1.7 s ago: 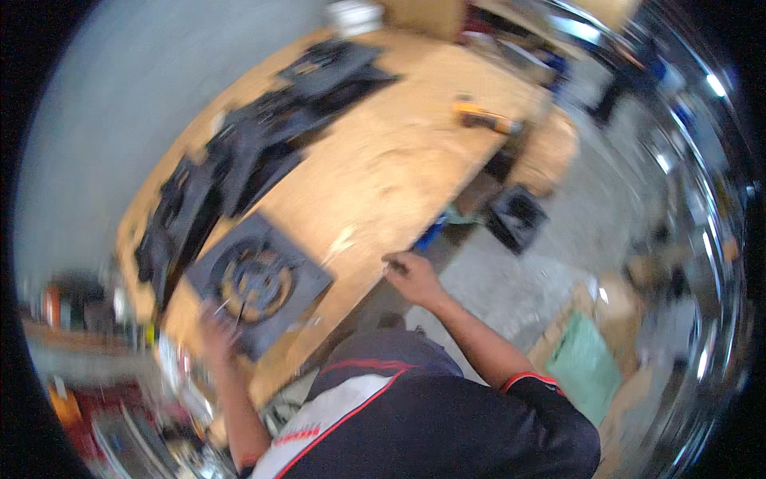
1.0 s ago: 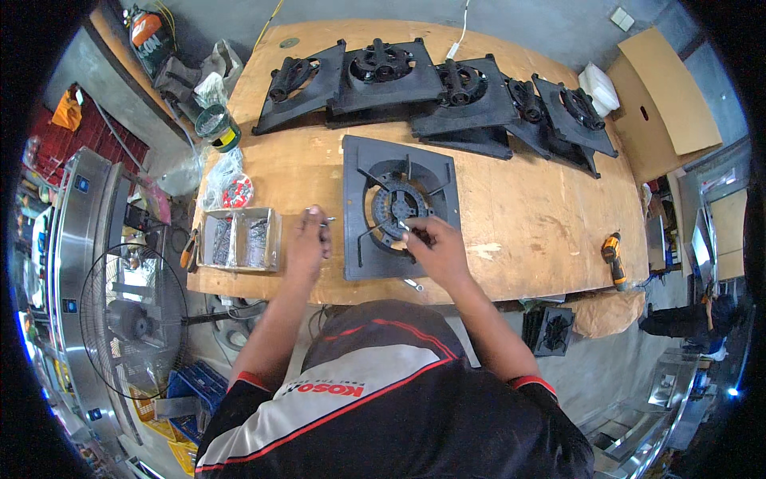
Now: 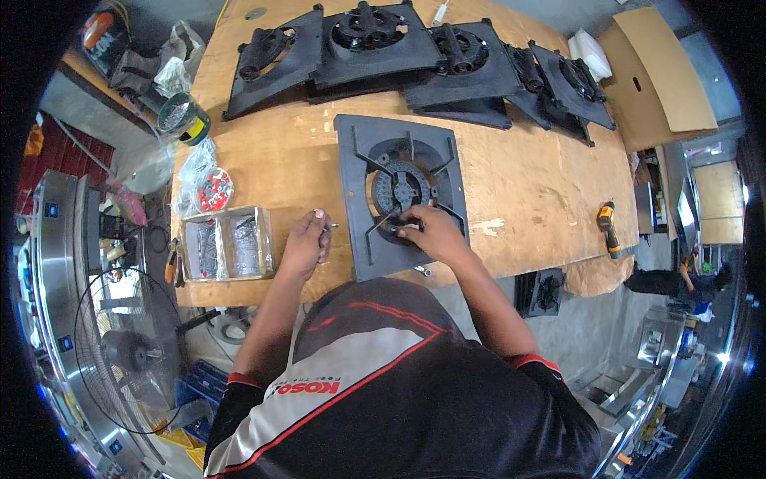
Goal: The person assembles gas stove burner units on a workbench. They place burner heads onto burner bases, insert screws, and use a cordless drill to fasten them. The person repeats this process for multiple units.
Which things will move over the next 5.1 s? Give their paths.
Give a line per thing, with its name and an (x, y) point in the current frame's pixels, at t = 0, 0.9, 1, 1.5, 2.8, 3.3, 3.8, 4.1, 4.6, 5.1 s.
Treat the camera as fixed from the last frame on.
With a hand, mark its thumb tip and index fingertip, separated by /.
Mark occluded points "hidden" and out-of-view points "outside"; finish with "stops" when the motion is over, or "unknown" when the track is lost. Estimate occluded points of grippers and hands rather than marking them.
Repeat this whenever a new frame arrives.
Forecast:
silver screw: (332, 226) (314, 230) (320, 223) (313, 215) (334, 181) (379, 218) (441, 192) (436, 193) stops
left hand: (320, 208)/(329, 226) (306, 203)/(317, 220) (314, 211)/(326, 224) (315, 208)/(327, 219) (336, 179)/(335, 193) (375, 227)/(373, 215) (332, 168)/(337, 177) (356, 186)/(353, 188) (350, 190)/(351, 191) (350, 190)/(351, 192)
right hand: (404, 230)/(407, 218) (389, 157)/(390, 151) (389, 157)/(389, 152) (390, 161)/(388, 156) (390, 166)/(383, 160) (382, 223)/(382, 215) (441, 198)/(445, 190) (436, 199)/(437, 189) stops

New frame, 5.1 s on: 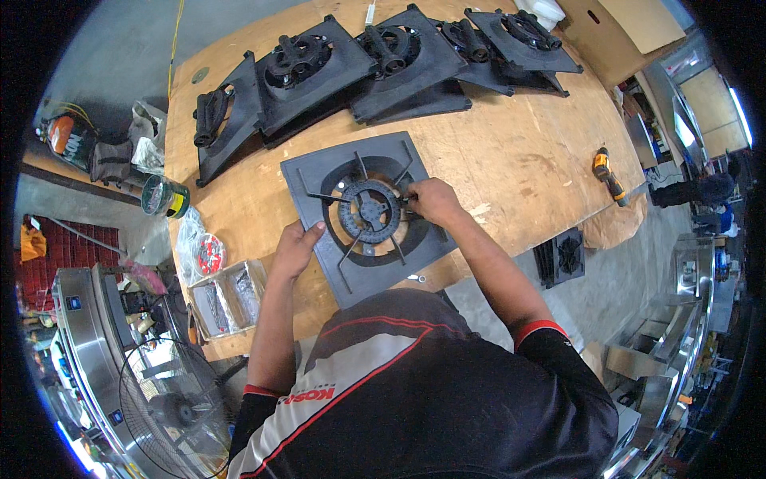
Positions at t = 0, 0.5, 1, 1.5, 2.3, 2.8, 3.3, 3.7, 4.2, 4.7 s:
black square gas burner unit: (369, 213) (369, 213) (375, 205) (386, 194) (387, 194) (382, 183) (384, 184) (382, 195) (379, 204) (379, 204)
small metal nuts: hidden hidden hidden hidden hidden hidden hidden hidden (284, 266) (305, 252)
left hand: (321, 224)/(325, 224) (324, 224)/(328, 224) (332, 220)/(330, 224) (221, 285)/(222, 281) (274, 295)/(274, 296) (274, 282)/(272, 282) (271, 276)/(271, 278) (261, 286)/(262, 289) (292, 266)/(289, 264) (307, 253)/(306, 247)
right hand: (411, 205)/(411, 197) (411, 203)/(408, 191) (417, 197)/(416, 187) (422, 190)/(423, 182) (424, 186)/(427, 177) (420, 175)/(423, 165) (421, 176)/(420, 167) (421, 188)/(424, 177) (460, 201)/(460, 196) (447, 267)/(450, 262)

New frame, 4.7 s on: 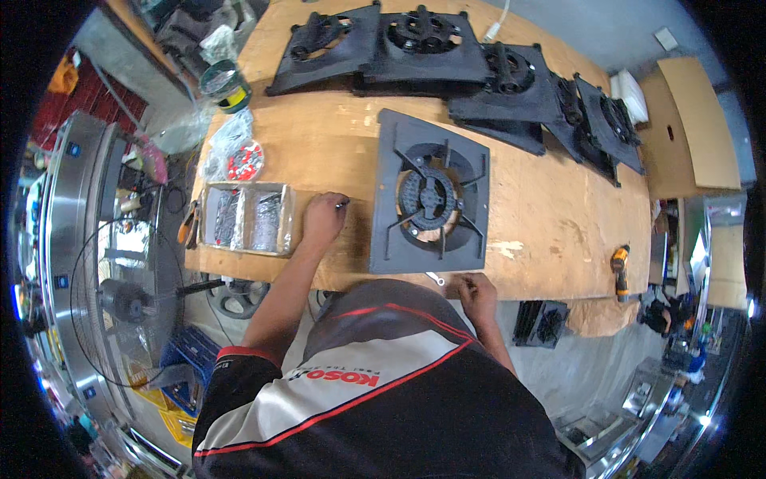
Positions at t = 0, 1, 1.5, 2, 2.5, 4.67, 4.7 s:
black square gas burner unit: (430, 196) (395, 198) (419, 199) (418, 196) hidden (432, 203) (432, 203)
yellow cordless drill: (620, 269) (621, 264) (615, 259) (616, 266) (549, 217) (490, 168) (490, 168)
left hand: (342, 207)/(343, 201) (325, 177)/(333, 171) (329, 213)/(335, 213) (349, 196)/(352, 193) unknown
right hand: (462, 280)/(465, 277) (605, 285)/(612, 279) (607, 272)/(621, 263) (601, 267)/(617, 264) (541, 246)/(535, 234) (486, 199)/(480, 180) (486, 198)/(480, 179)

